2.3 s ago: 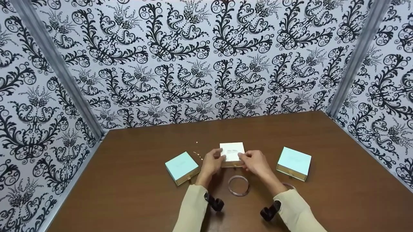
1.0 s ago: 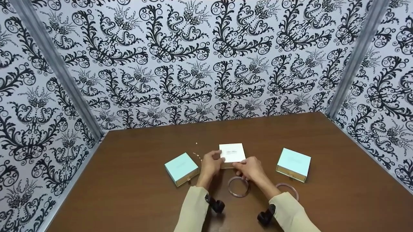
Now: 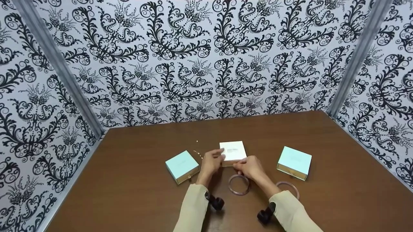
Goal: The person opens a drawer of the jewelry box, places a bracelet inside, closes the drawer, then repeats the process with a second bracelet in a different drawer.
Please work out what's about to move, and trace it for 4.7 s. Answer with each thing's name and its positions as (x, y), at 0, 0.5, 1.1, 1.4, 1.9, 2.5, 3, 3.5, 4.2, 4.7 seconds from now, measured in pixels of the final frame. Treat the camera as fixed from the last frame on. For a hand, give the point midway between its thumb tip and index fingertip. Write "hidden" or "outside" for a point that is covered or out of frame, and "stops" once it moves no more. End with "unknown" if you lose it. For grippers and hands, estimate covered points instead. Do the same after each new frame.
gold drawer of white jewelry box: (230, 163) (231, 163) (231, 164) (231, 165) (233, 166) (234, 166) (235, 167) (235, 167) stops
right hand: (236, 169) (236, 170) (237, 171) (237, 172) (237, 175) (239, 177) (239, 179) (240, 181) (240, 186) (241, 186)

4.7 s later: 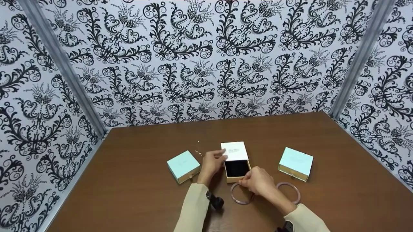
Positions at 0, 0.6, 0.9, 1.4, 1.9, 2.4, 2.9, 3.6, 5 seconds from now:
pale purple bangle bracelet: (242, 193) (242, 193) (242, 193) (242, 193) (241, 196) (241, 196) (240, 192) (239, 182) (238, 169)
right hand: (242, 187) (243, 187) (248, 185) (251, 192) (252, 194) (252, 194) (251, 190) (250, 182) (248, 170)

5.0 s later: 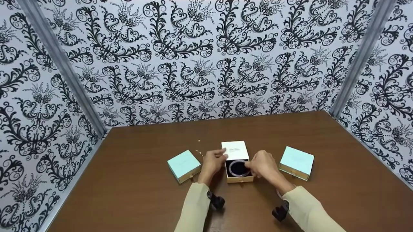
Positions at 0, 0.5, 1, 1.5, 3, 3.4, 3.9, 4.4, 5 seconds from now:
right hand: (249, 169) (249, 168) (249, 169) (247, 168) (243, 185) (240, 187) (241, 185) stops

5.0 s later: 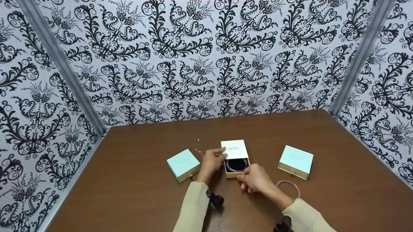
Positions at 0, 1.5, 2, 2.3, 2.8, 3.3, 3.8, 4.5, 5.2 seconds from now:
left hand: (228, 153) (228, 153) (227, 152) (227, 152) (227, 152) (227, 152) (228, 154) (230, 157) (246, 153)
right hand: (240, 181) (238, 174) (237, 171) (237, 170) (237, 168) (237, 167) (237, 168) (246, 167) (270, 156)

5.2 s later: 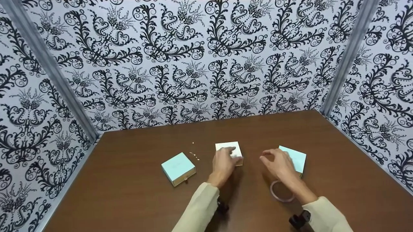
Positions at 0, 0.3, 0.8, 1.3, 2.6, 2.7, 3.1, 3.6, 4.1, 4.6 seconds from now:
gold drawer of mint jewelry box: (299, 175) (299, 175) (299, 175) (299, 175) (292, 172) stops
left hand: (240, 155) (251, 153) (264, 159) (278, 167) (288, 174) (288, 174) (285, 175) (286, 176) (284, 178) (283, 179)
right hand: (264, 157) (280, 150) (293, 147) (296, 151) (296, 155) stops

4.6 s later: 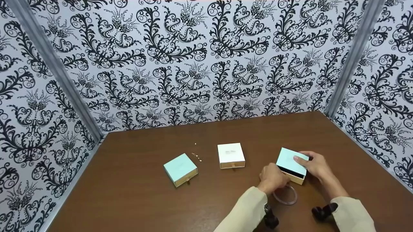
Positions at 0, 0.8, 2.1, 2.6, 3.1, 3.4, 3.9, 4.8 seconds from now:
left hand: (285, 181) (285, 182) (285, 190) (284, 193) (280, 194) (280, 195) (278, 194) (277, 193)

